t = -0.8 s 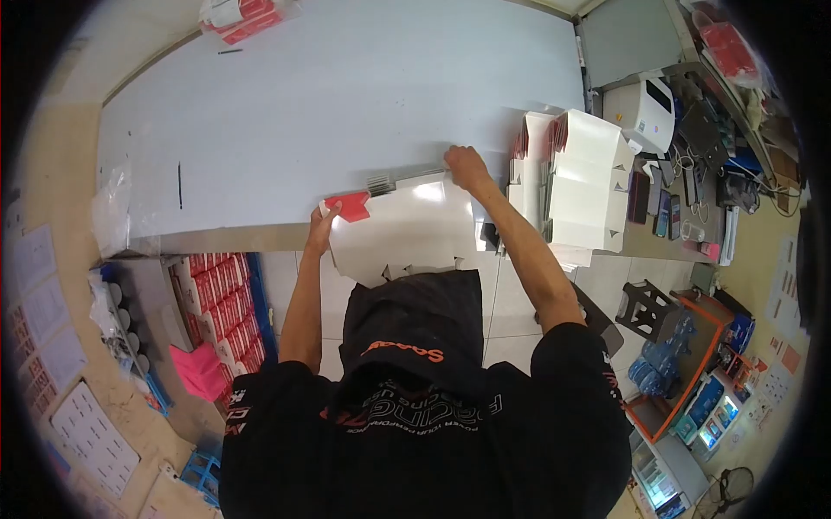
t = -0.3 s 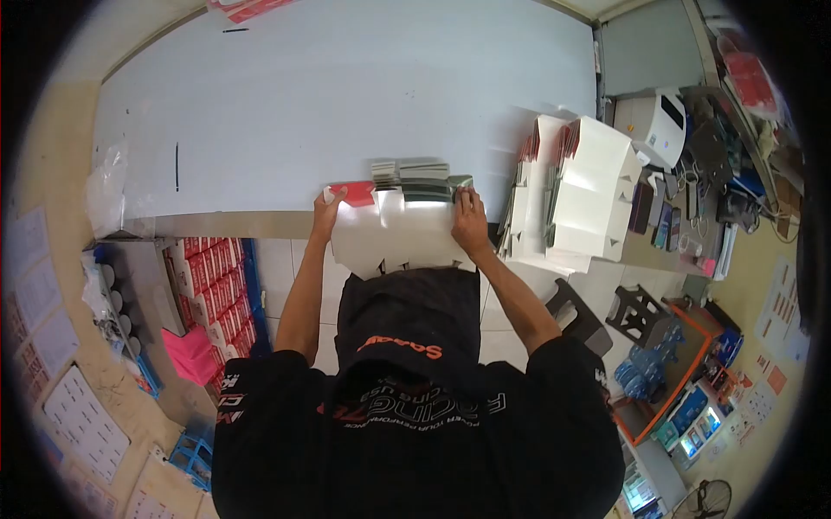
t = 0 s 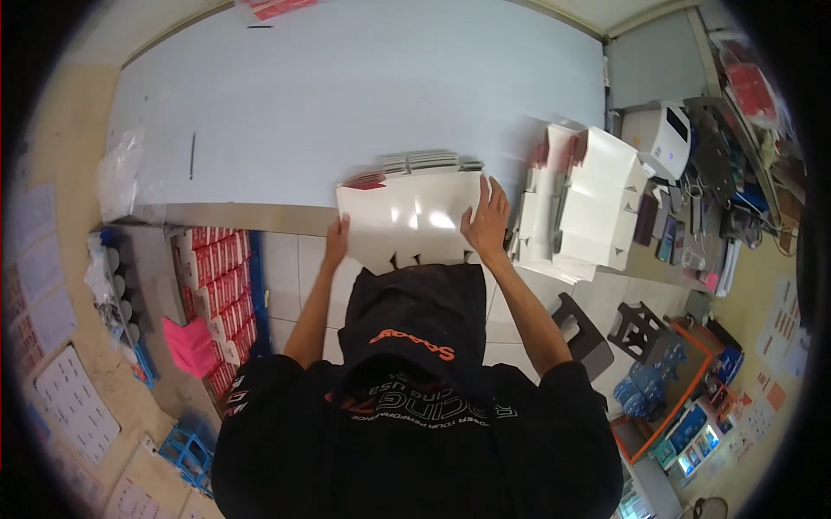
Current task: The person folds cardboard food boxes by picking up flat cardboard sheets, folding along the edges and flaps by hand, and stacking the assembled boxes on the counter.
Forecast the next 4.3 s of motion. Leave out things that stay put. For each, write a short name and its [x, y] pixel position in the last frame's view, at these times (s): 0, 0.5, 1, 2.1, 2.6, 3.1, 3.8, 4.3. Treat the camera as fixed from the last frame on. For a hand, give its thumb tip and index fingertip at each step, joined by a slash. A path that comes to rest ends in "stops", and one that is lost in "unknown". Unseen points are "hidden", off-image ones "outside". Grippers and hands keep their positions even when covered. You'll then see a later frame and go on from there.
bundle of flat white cardboard box blanks with red and green flaps: [409, 221] [428, 198] [428, 193] [424, 185] [421, 186] [418, 188] [423, 174] [420, 172]
left hand: [348, 216]/[352, 216] [356, 197]/[363, 206] [394, 225]/[369, 201] [390, 215]/[372, 193] [386, 230]/[365, 195] [383, 218]/[384, 214] [434, 198]/[439, 176] [429, 207]/[442, 197]
right hand: [471, 210]/[481, 181] [402, 257]/[391, 246] [399, 231]/[392, 205] [432, 227]/[421, 212] [428, 217]/[417, 190] [459, 241]/[446, 221] [458, 211]/[468, 178] [486, 232]/[482, 214]

